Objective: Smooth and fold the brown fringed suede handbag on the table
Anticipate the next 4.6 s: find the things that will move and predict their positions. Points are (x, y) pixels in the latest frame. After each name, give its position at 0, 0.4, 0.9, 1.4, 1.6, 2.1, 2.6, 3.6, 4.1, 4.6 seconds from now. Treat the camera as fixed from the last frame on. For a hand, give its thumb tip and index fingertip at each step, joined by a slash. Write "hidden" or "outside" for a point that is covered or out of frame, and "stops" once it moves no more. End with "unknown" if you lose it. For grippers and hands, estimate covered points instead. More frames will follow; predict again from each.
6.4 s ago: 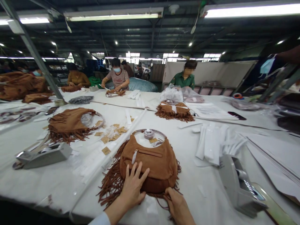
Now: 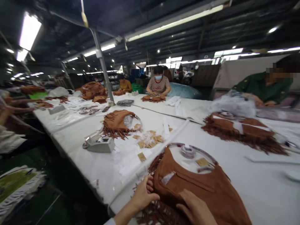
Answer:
brown fringed suede handbag: (192, 193) (195, 196) (193, 199) (194, 203) (195, 201) (196, 203) (195, 203) (194, 206) (192, 206) (190, 205)
left hand: (159, 201)/(156, 183) (159, 202)/(156, 188) (168, 206)/(171, 203) (175, 221)/(178, 200) outside/(199, 222) outside outside outside outside outside/(182, 223)
right hand: (182, 208)/(178, 201) (171, 207)/(171, 200) (182, 221)/(182, 208) outside outside outside outside outside outside outside

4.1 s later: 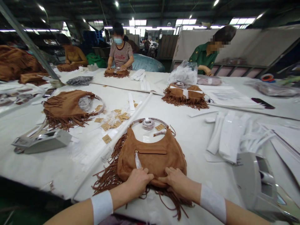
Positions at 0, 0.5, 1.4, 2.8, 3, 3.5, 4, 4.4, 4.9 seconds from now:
left hand: (145, 181)/(149, 182) (150, 175)/(144, 173) (148, 191)/(146, 182) (137, 176)/(131, 175) (136, 178)/(130, 176) (138, 178)/(137, 172) (136, 184)/(131, 178) (135, 184)/(136, 178) (141, 184)/(144, 186)
right hand: (169, 187)/(159, 181) (163, 170)/(165, 172) (159, 195)/(154, 181) (162, 176)/(168, 179) (162, 177)/(169, 180) (162, 176)/(168, 180) (162, 177)/(168, 180) (161, 179)/(166, 180) (156, 192)/(150, 183)

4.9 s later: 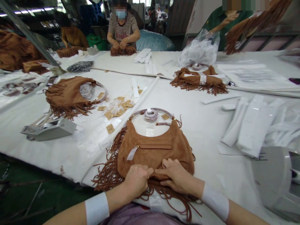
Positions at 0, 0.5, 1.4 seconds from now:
left hand: (146, 175)/(149, 177) (150, 173)/(146, 174) (143, 164)/(137, 166)
right hand: (162, 183)/(155, 174) (160, 176)/(160, 175) (167, 164)/(172, 169)

